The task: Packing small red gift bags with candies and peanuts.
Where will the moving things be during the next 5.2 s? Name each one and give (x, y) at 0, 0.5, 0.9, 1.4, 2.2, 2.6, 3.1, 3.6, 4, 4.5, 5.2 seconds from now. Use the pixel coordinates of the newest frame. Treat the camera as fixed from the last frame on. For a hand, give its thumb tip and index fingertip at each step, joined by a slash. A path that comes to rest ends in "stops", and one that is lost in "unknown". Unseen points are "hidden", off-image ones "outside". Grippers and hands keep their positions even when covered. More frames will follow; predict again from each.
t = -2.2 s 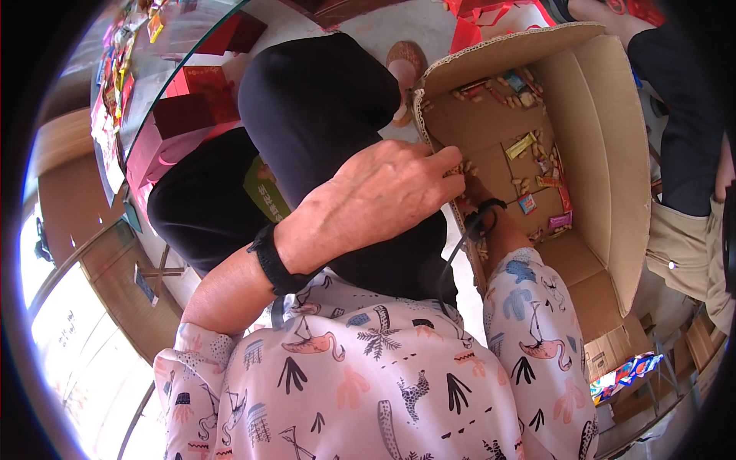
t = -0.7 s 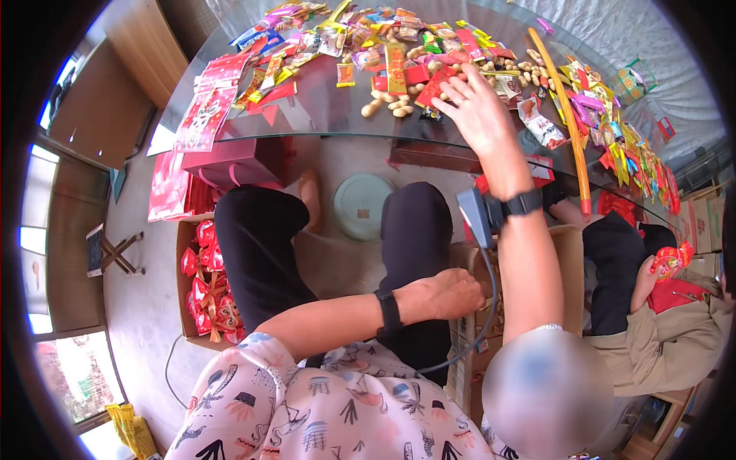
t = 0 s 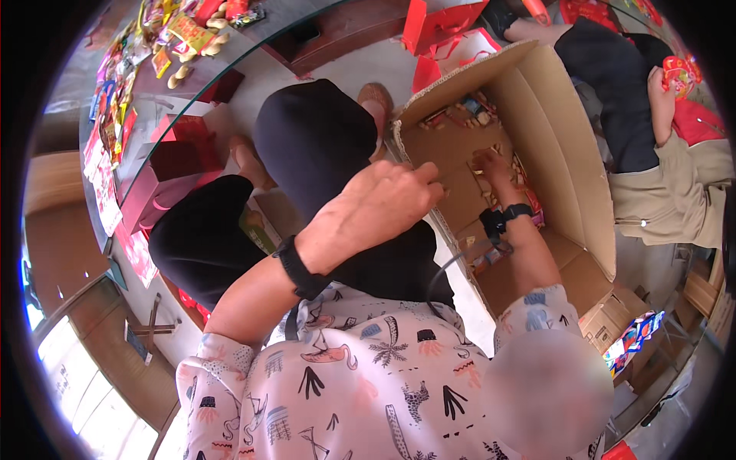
handful of peanuts: hidden (435, 192) (427, 194) hidden hidden hidden hidden hidden hidden hidden (491, 165)
right hand: (478, 154)/(475, 152) (439, 199)/(443, 182) (435, 199)/(434, 185) (428, 195)/(417, 182) (425, 197)/(423, 189) (435, 200)/(430, 188) (433, 204)/(428, 187) (424, 206)/(424, 195) (425, 206)/(426, 199) (427, 206)/(426, 205) (497, 166)/(490, 161)

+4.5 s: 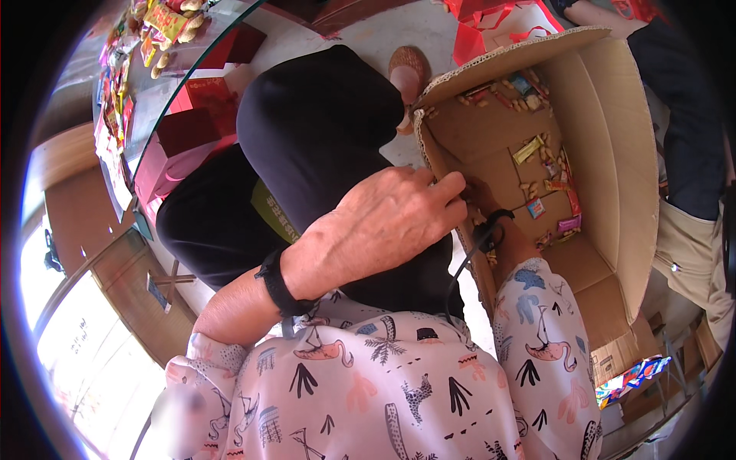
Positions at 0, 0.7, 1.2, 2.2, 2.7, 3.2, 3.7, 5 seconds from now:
handful of orange and blue wrapped candies: hidden hidden hidden (509, 260) (509, 260) (499, 254) (491, 230) (568, 179)
left hand: (425, 217)/(432, 213) (439, 210)/(439, 211) (436, 199)/(433, 201) (431, 208)/(443, 197) (426, 205)/(437, 192) (431, 205)/(439, 193) (426, 206)/(435, 194) (431, 207)/(430, 208)
right hand: (459, 185)/(459, 182) (541, 163)/(533, 155) unknown

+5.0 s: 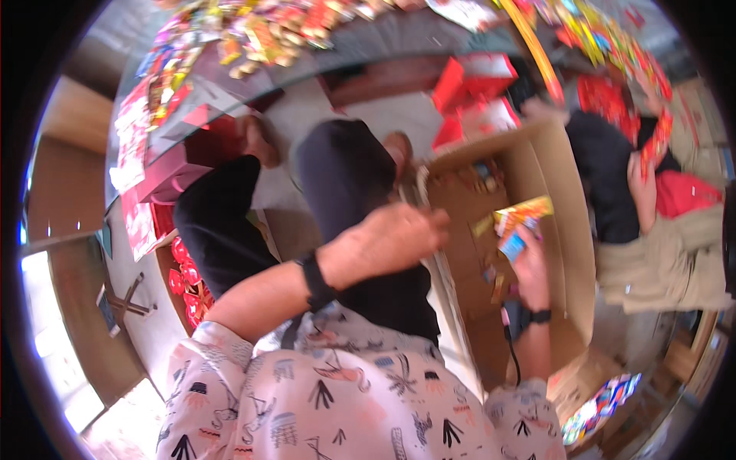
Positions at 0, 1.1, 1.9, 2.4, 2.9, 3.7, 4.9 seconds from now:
handful of orange and blue wrapped candies: (520, 224) (276, 31) hidden hidden hidden hidden hidden
left hand: (424, 242)/(424, 243) (428, 245)/(430, 244) (414, 216)/(432, 197) (419, 218)/(430, 202) (423, 222)/(436, 201) (424, 220)/(438, 198) (418, 218)/(432, 196)
right hand: (518, 226)/(516, 209) (550, 167)/(538, 159) (499, 184)/(501, 175) (481, 188)/(482, 183) (449, 198)/(449, 190) (419, 198)/(427, 184) (402, 206)/(408, 202)

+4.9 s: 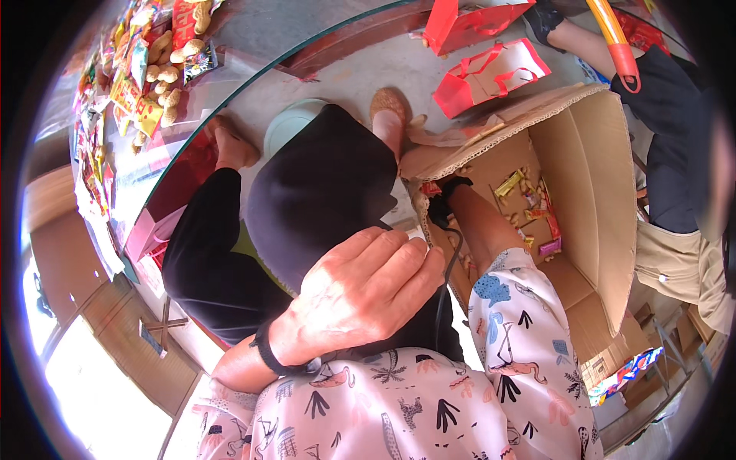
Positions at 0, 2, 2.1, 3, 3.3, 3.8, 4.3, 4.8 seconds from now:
left hand: (415, 275)/(429, 255) (433, 244)/(415, 243) (432, 242)/(414, 241) (449, 306)/(456, 297) (480, 278)/(488, 261) (441, 233)/(448, 217) (436, 252)/(441, 236) (422, 256)/(427, 236)

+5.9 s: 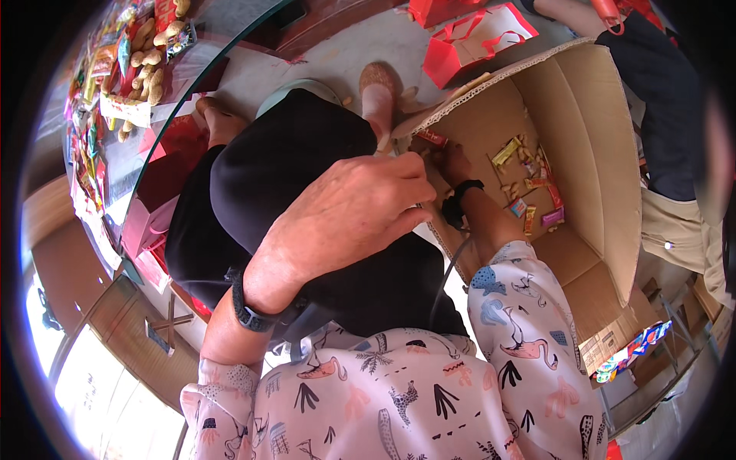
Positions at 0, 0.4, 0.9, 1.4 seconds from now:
right hand: (430, 156)/(445, 147) (429, 143)/(431, 135) (435, 136)/(436, 126) (426, 153)/(421, 146)

